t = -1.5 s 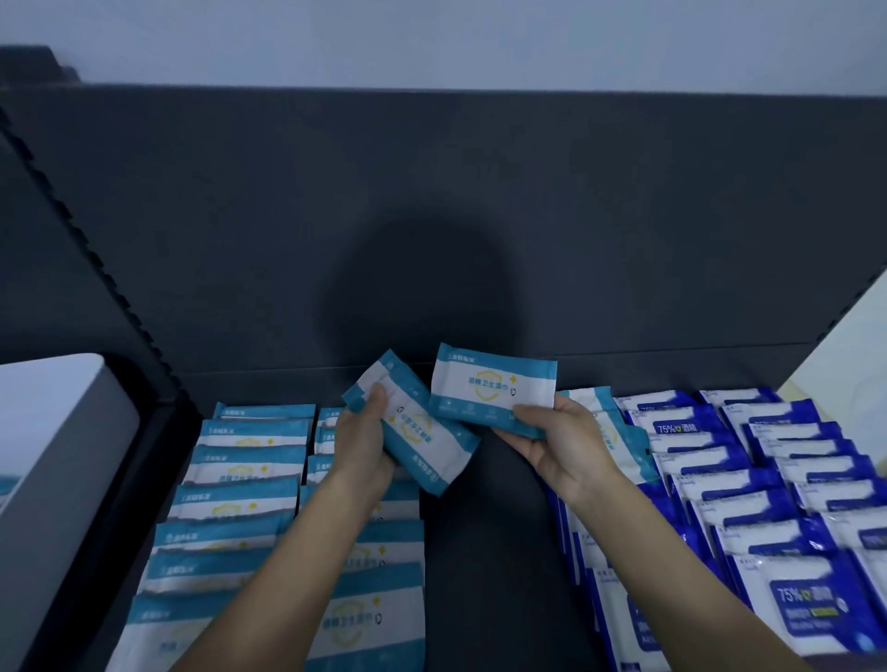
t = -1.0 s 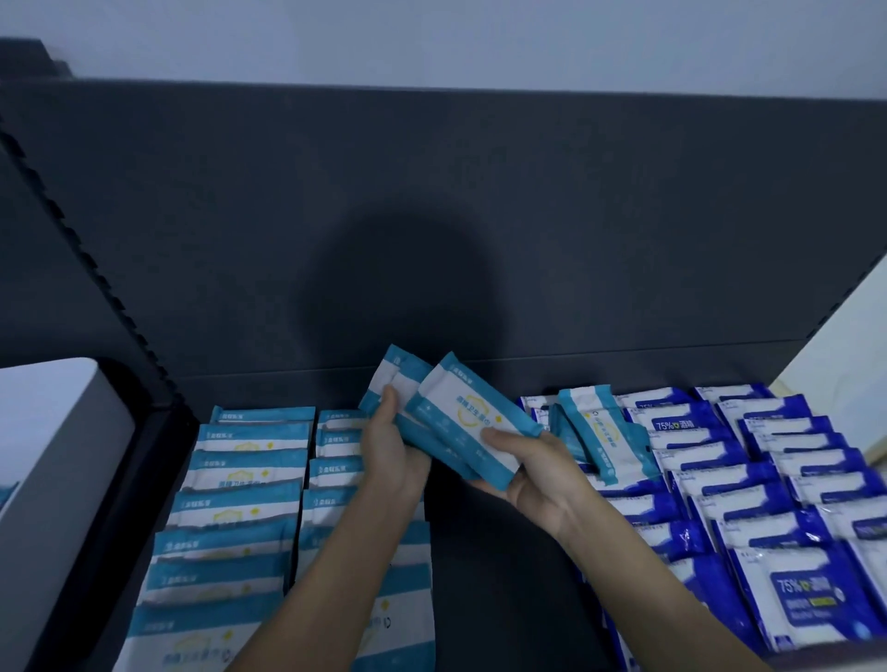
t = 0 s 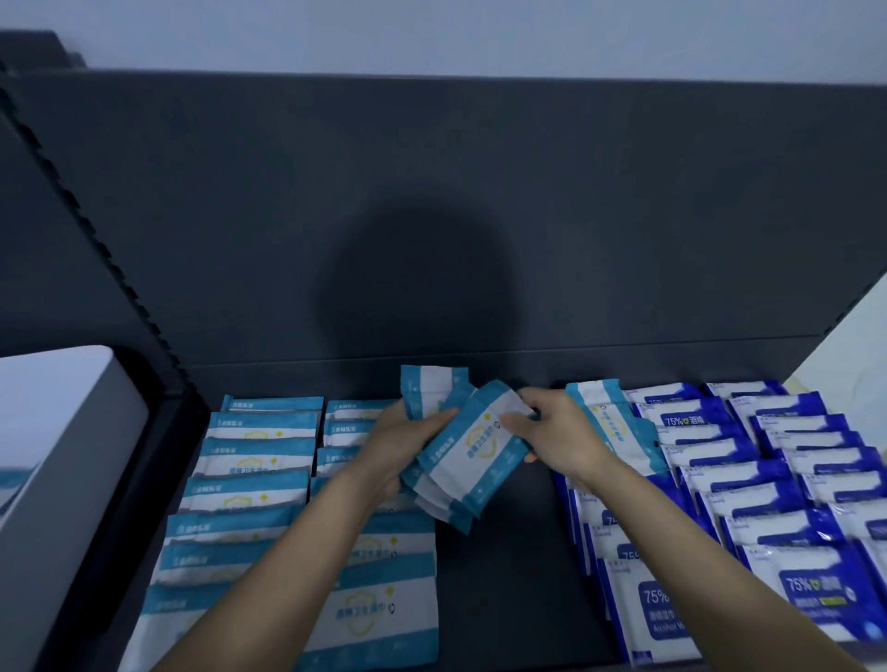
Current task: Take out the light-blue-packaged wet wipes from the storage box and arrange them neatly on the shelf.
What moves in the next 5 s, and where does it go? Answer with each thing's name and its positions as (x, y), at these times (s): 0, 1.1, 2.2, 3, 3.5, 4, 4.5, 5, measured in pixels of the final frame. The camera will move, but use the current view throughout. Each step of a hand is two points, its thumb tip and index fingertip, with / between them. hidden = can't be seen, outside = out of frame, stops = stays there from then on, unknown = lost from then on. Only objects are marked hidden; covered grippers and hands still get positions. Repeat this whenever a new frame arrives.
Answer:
light-blue wet wipe packs: (434, 398) (454, 416) (514, 472) (496, 497) (469, 462) hidden hidden hidden
bunch of light-blue wet wipe packs: (475, 448) (538, 397) (559, 398) (582, 423) (525, 435) (515, 399) (494, 405) (489, 422)
left hand: (462, 406)/(458, 402) (448, 452)/(465, 419) (484, 466)/(480, 452) (521, 480)/(496, 448) (513, 436)/(496, 421) (495, 440)/(493, 391) (475, 422)/(440, 369) (471, 445)/(443, 382)
right hand: (503, 413)/(498, 420) (576, 385)/(566, 377) (575, 383)/(569, 381) (581, 398)/(573, 394) (535, 397)/(537, 405) (512, 430)/(519, 390) (501, 415)/(515, 380) (496, 424)/(517, 368)

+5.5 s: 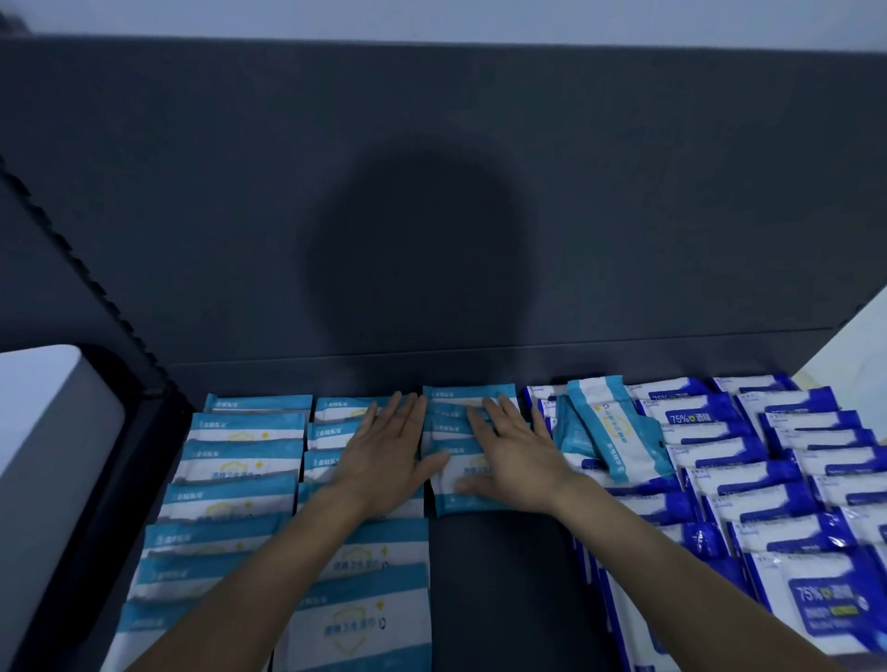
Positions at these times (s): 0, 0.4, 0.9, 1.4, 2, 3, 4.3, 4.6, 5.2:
light-blue wet wipe pack: (614, 428) (614, 428) (595, 407) (527, 443) (500, 512) (484, 454) hidden hidden hidden
light-blue wet wipe pack: (574, 432) (574, 432) (578, 430) (637, 446) (600, 434) (503, 523) (503, 552) stops
left hand: (447, 451)/(420, 389) (472, 479)/(448, 404) (475, 470)/(452, 400) (514, 432)/(525, 434) (510, 494)/(503, 482) (476, 494)/(481, 480) (154, 533)/(152, 477) outside outside
right hand: (451, 480)/(470, 398) (467, 460)/(493, 388) (580, 439)/(604, 427) (513, 476)/(534, 408) (603, 448)/(608, 422) (525, 527)/(537, 462) (240, 534)/(239, 483) outside outside

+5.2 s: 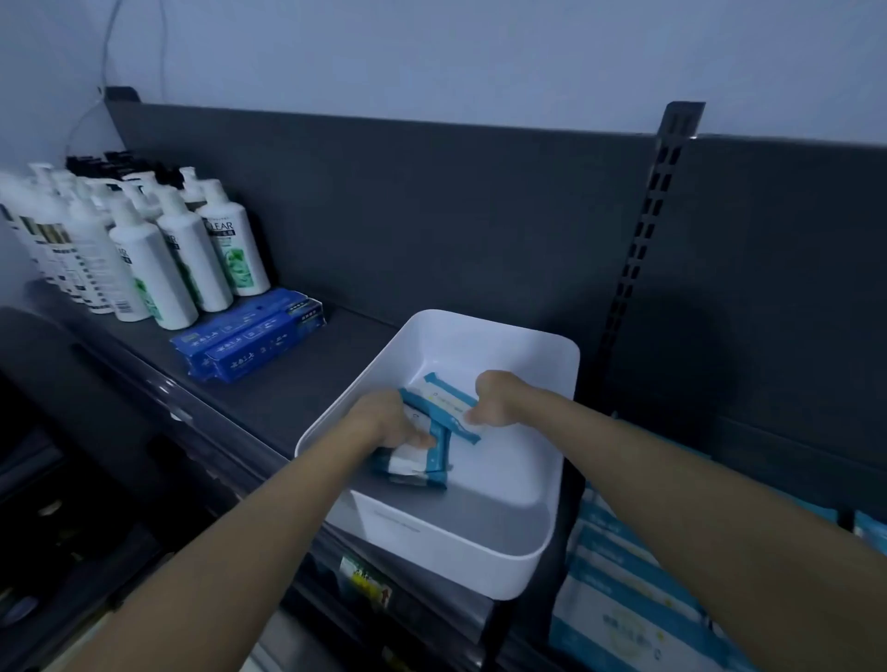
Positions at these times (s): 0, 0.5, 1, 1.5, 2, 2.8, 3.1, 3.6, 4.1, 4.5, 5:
small stack of light-blue wet wipe packs: (417, 449) (427, 422) (619, 355) outside outside outside outside outside outside outside outside
light-blue wet wipe pack: (446, 406) (455, 364) (722, 301) outside outside outside outside outside outside outside outside
left hand: (434, 439)/(406, 419) (438, 415)/(415, 401) (610, 366)/(576, 345) outside outside outside outside outside outside outside outside
right hand: (465, 415)/(483, 409) (461, 386)/(469, 373) (697, 328)/(694, 309) outside outside outside outside outside outside outside outside

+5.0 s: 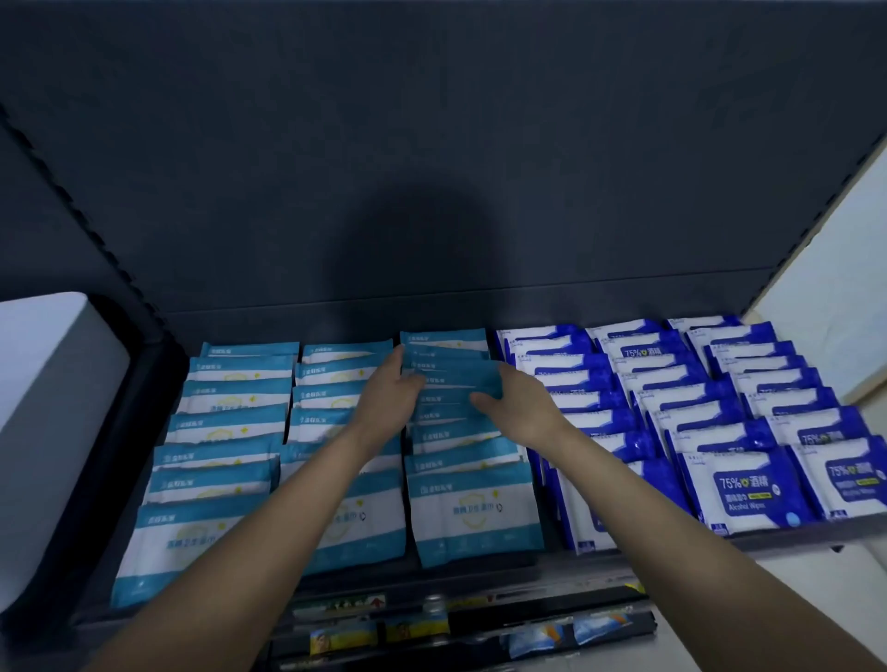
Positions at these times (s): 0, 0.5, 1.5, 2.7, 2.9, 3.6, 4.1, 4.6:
left hand: (421, 372)/(435, 354) (420, 388)/(435, 366) (329, 509)/(314, 429) (409, 462)/(414, 447) (410, 455)/(411, 440) (421, 434)/(446, 412) (415, 382)/(415, 367) (405, 390)/(403, 399)
right hand: (471, 389)/(479, 373) (453, 401)/(464, 372) (384, 420)/(379, 423) (470, 543)/(451, 467) (475, 524)/(447, 455) (495, 457)/(492, 420) (508, 386)/(494, 384) (488, 373)/(475, 365)

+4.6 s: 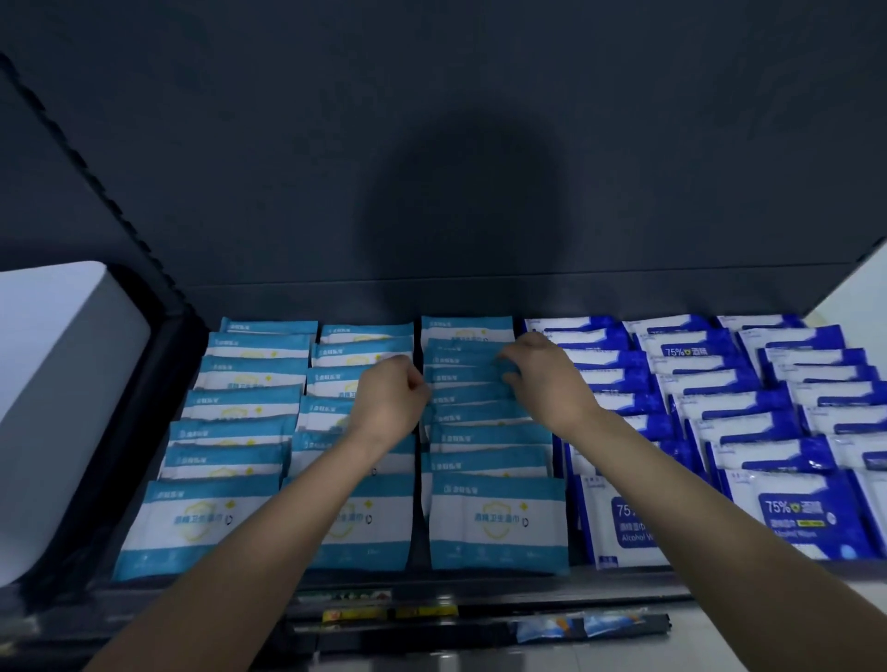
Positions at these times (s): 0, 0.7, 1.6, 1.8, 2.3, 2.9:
left hand: (423, 380)/(420, 389) (443, 446)/(431, 446) (464, 559)/(445, 455) (448, 553)/(430, 471) (428, 435)/(421, 419) (418, 406)/(423, 395)
right hand: (513, 367)/(499, 356) (522, 411)/(508, 411) (530, 450)/(526, 449) (534, 450)/(526, 446) (535, 432)/(533, 425) (541, 406)/(538, 411)

